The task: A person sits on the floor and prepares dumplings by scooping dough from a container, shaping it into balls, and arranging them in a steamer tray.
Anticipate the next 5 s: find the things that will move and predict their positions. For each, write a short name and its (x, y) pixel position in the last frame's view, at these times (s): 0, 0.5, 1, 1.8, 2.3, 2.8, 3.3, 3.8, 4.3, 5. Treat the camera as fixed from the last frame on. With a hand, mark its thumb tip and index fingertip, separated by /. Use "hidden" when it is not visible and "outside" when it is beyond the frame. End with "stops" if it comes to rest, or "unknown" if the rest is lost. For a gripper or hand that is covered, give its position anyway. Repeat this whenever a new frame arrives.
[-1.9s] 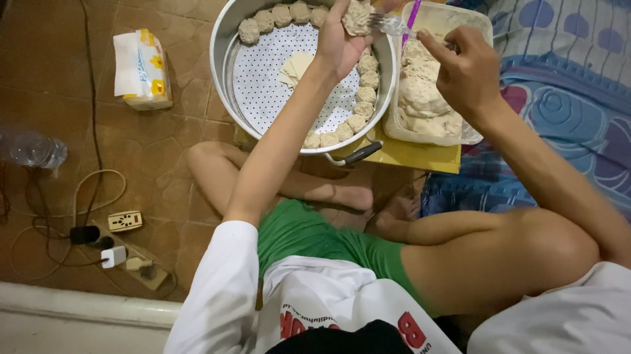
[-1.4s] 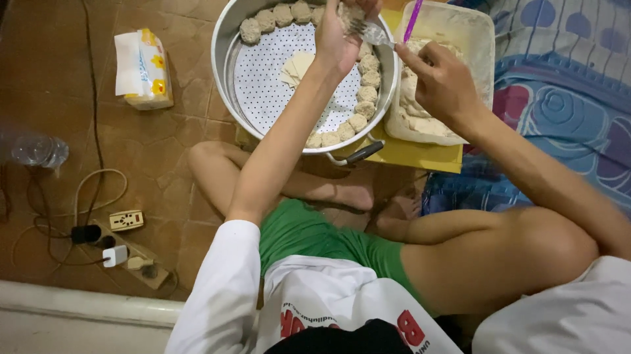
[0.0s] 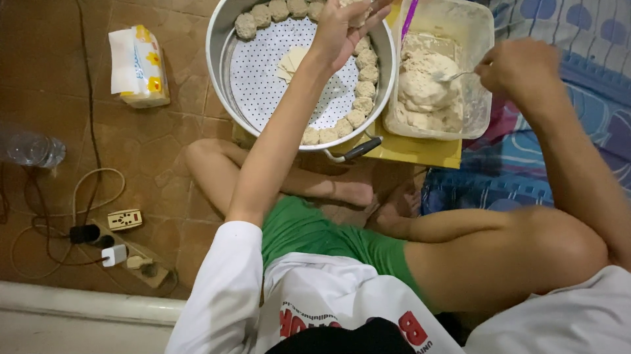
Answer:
metal fork: (457, 75) (448, 72) (447, 73) (456, 49) (405, 16) (383, 27) (393, 25) (388, 39) (402, 19) (387, 29)
left hand: (373, 3)/outside (372, 5)/outside (374, 6)/outside outside outside outside outside outside outside outside
right hand: (474, 67)/(485, 69) (476, 70)/(479, 87) (466, 72)/(462, 82) (461, 49)/(467, 52) (439, 51)/(416, 20) (410, 62)/(396, 41) (423, 63)/(410, 38) (419, 67)/(403, 47) (436, 48)/(419, 29) (420, 61)/(401, 38)

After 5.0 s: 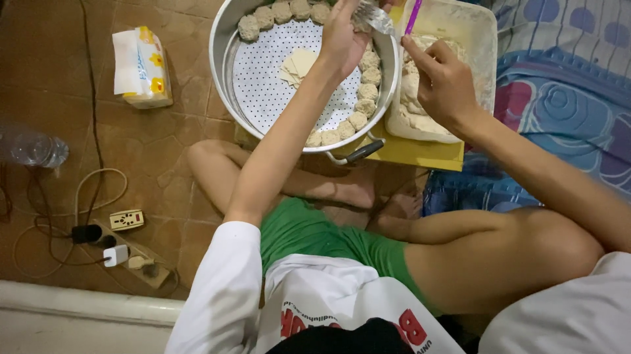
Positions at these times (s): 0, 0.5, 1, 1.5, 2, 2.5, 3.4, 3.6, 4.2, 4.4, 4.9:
metal fork: (390, 30) (433, 15) (457, 72) (459, 70) (457, 67) (459, 62) (395, 27) (396, 28) (420, 15) (399, 29) (396, 31)
left hand: outside outside outside (371, 1)/outside outside outside (376, 2)/outside (374, 1)/outside outside stops
right hand: (423, 62)/(404, 39) (458, 42)/(442, 21) (482, 76)/(483, 79) (486, 66)/(491, 84) (480, 64)/(485, 83) (476, 59)/(483, 82) (419, 67)/(405, 42) (426, 65)/(408, 40) (447, 55)/(435, 25) (431, 64)/(413, 38) (434, 62)/(411, 40)

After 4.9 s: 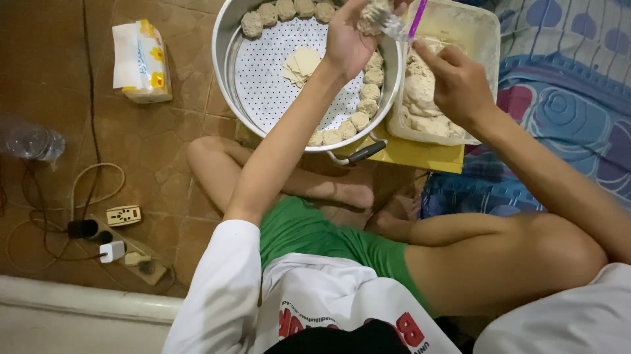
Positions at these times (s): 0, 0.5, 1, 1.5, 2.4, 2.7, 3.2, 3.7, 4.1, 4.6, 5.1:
metal fork: (401, 33) (394, 39) (400, 27) (391, 34) (403, 27) (407, 19) (393, 35) (393, 32) (408, 17) (390, 36) (393, 32)
dumpling dough ball: (373, 17) (355, 11) (357, 11) (354, 12) (365, 5) (363, 9) (356, 9) (353, 9) outside (354, 15) (356, 14)
left hand: outside outside outside outside outside outside outside outside outside/(348, 11) outside outside
right hand: (437, 65)/(416, 43) (434, 70)/(408, 46) (443, 53)/(416, 34) (432, 64)/(404, 44) (445, 60)/(419, 36) (451, 47)/(421, 27) (433, 68)/(404, 44) (436, 62)/(406, 40) (455, 51)/(423, 26) (429, 68)/(401, 45) (432, 66)/(404, 41)

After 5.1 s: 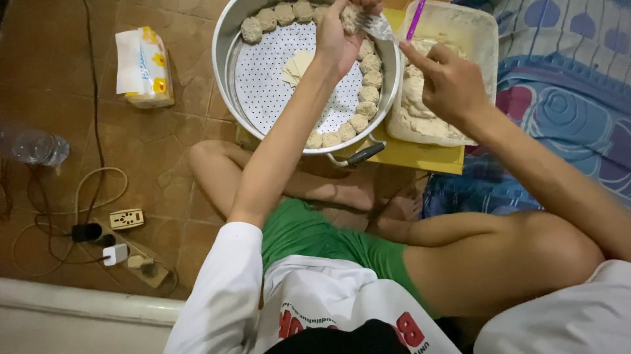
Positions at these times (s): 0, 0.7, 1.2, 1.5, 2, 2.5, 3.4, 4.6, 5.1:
metal fork: (389, 35) (449, 83) (430, 80) (429, 79) (429, 73) (453, 49) (400, 51) (458, 79) (452, 76)
dumpling dough ball: (353, 19) (349, 25) (331, 49) (332, 51) (333, 50) (340, 39) (362, 40) (344, 40) (344, 39)
left hand: outside (366, 9)/(373, 3) (339, 35)/(340, 30) (341, 38)/(341, 31) (337, 30)/(344, 28) (344, 20)/(349, 16) (370, 38)/(375, 12) (353, 24)/(353, 11) (357, 34)/(352, 10)
right hand: (429, 69)/(401, 44) (474, 91)/(466, 84) (464, 87)/(462, 98) (454, 84)/(449, 93) (448, 77)/(445, 77) (468, 58)/(466, 57) (419, 63)/(415, 58) (500, 95)/(473, 91) (491, 96)/(467, 97)

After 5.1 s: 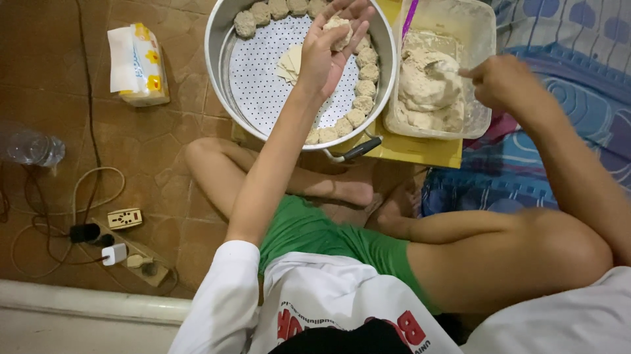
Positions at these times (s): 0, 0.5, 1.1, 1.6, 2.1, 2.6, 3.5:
metal fork: (450, 69) (457, 39) (371, 46) (378, 41) (387, 24) (382, 27) (395, 13)
dumpling dough ball: (338, 32) (342, 34) (333, 35) (333, 34) (345, 21) (345, 15) (350, 4)
left hand: (351, 27)/(345, 2) (350, 29)/outside (328, 12)/(346, 13) (328, 12)/(344, 14) (335, 9)/outside outside outside
right hand: (489, 89)/(465, 90) (493, 54)/(469, 40) (414, 68)/(386, 52) (426, 54)/(393, 47) (434, 40)/(402, 30) (423, 56)/(394, 37) (437, 38)/(411, 17)

